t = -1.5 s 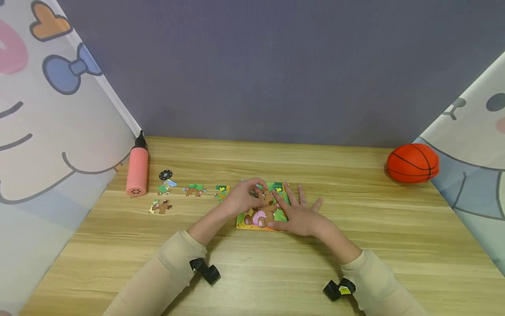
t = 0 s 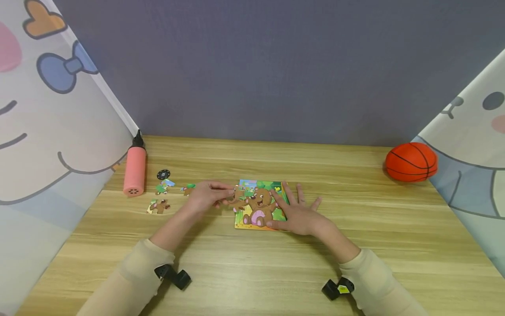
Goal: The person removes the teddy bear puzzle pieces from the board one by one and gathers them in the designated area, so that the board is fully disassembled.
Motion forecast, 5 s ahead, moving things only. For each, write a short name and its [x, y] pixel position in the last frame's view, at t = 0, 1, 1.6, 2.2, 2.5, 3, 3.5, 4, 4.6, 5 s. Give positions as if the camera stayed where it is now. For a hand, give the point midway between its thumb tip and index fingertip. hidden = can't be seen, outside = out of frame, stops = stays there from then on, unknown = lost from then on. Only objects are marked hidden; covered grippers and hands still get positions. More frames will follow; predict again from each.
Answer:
brown bear torso puzzle piece: [238, 196] [213, 204] [195, 208] [187, 210] stops
left hand: [231, 194] [205, 198] [187, 203] [179, 207] [178, 206] [178, 203] [200, 199] [232, 197] [257, 201] [271, 204]

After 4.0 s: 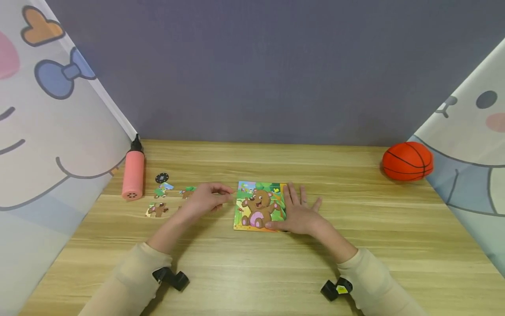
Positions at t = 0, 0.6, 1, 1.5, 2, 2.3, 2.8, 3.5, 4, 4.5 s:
green puzzle piece with bear paw: [275, 207] [275, 207] [275, 207] [275, 207] [276, 207] [276, 205] [276, 205] [266, 198] [248, 200] [230, 204]
left hand: [230, 199] [255, 202] [269, 205] [274, 205] [274, 205] [272, 204] [272, 202] [261, 197] [241, 200] [222, 202]

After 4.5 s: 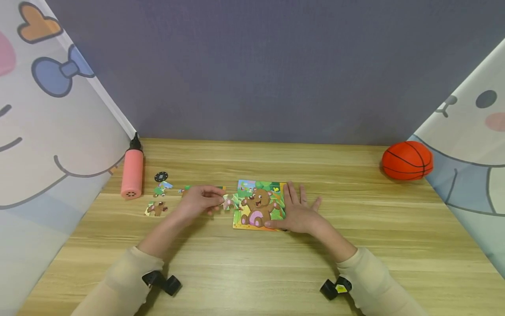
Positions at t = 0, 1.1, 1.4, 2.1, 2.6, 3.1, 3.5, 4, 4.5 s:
green puzzle piece with bear paw: [230, 203] [216, 211] [216, 212] hidden hidden hidden hidden hidden hidden
left hand: [222, 201] [208, 208] [210, 207] [236, 214] [242, 218] [242, 219] [243, 217] [243, 213] [238, 205]

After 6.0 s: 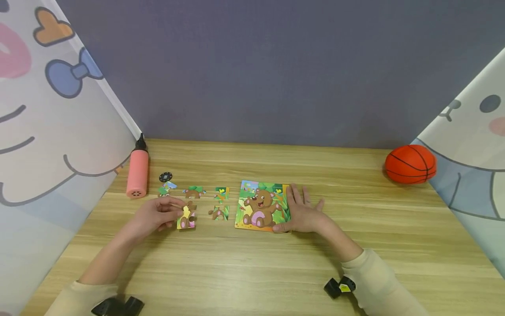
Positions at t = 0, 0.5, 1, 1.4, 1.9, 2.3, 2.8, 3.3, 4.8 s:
yellow corner puzzle piece with bear foot: [186, 219] [163, 225] [149, 230] stops
left hand: [179, 213] [156, 218] [143, 223] [143, 221] [160, 214] [183, 214] [219, 214] [244, 216] [257, 218]

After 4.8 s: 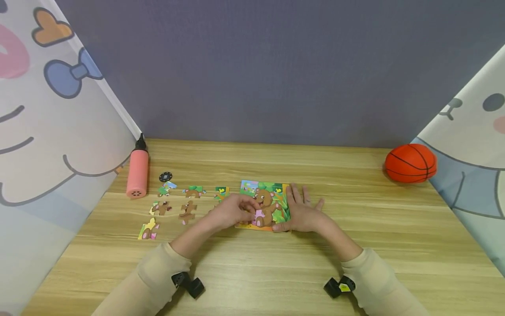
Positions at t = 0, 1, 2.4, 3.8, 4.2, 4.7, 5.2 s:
puzzle piece with pink belly and foot: [263, 218] [242, 214] [185, 230] [178, 233] stops
left hand: [257, 218] [232, 213] [175, 229] [178, 221] [200, 221] [220, 220] [250, 221]

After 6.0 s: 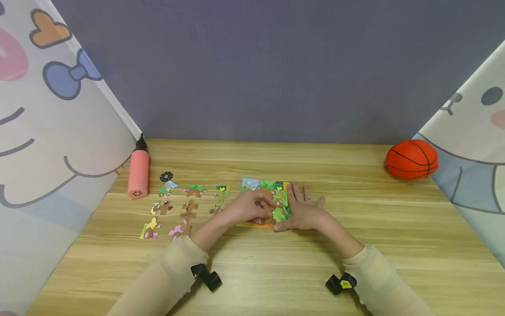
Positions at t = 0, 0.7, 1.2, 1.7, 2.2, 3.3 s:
green leafy corner puzzle piece: [280, 216] [280, 215] [280, 213] [270, 208] [252, 212] [223, 227]
left hand: [273, 214] [280, 214] [280, 210] [267, 201] [248, 205] [218, 220]

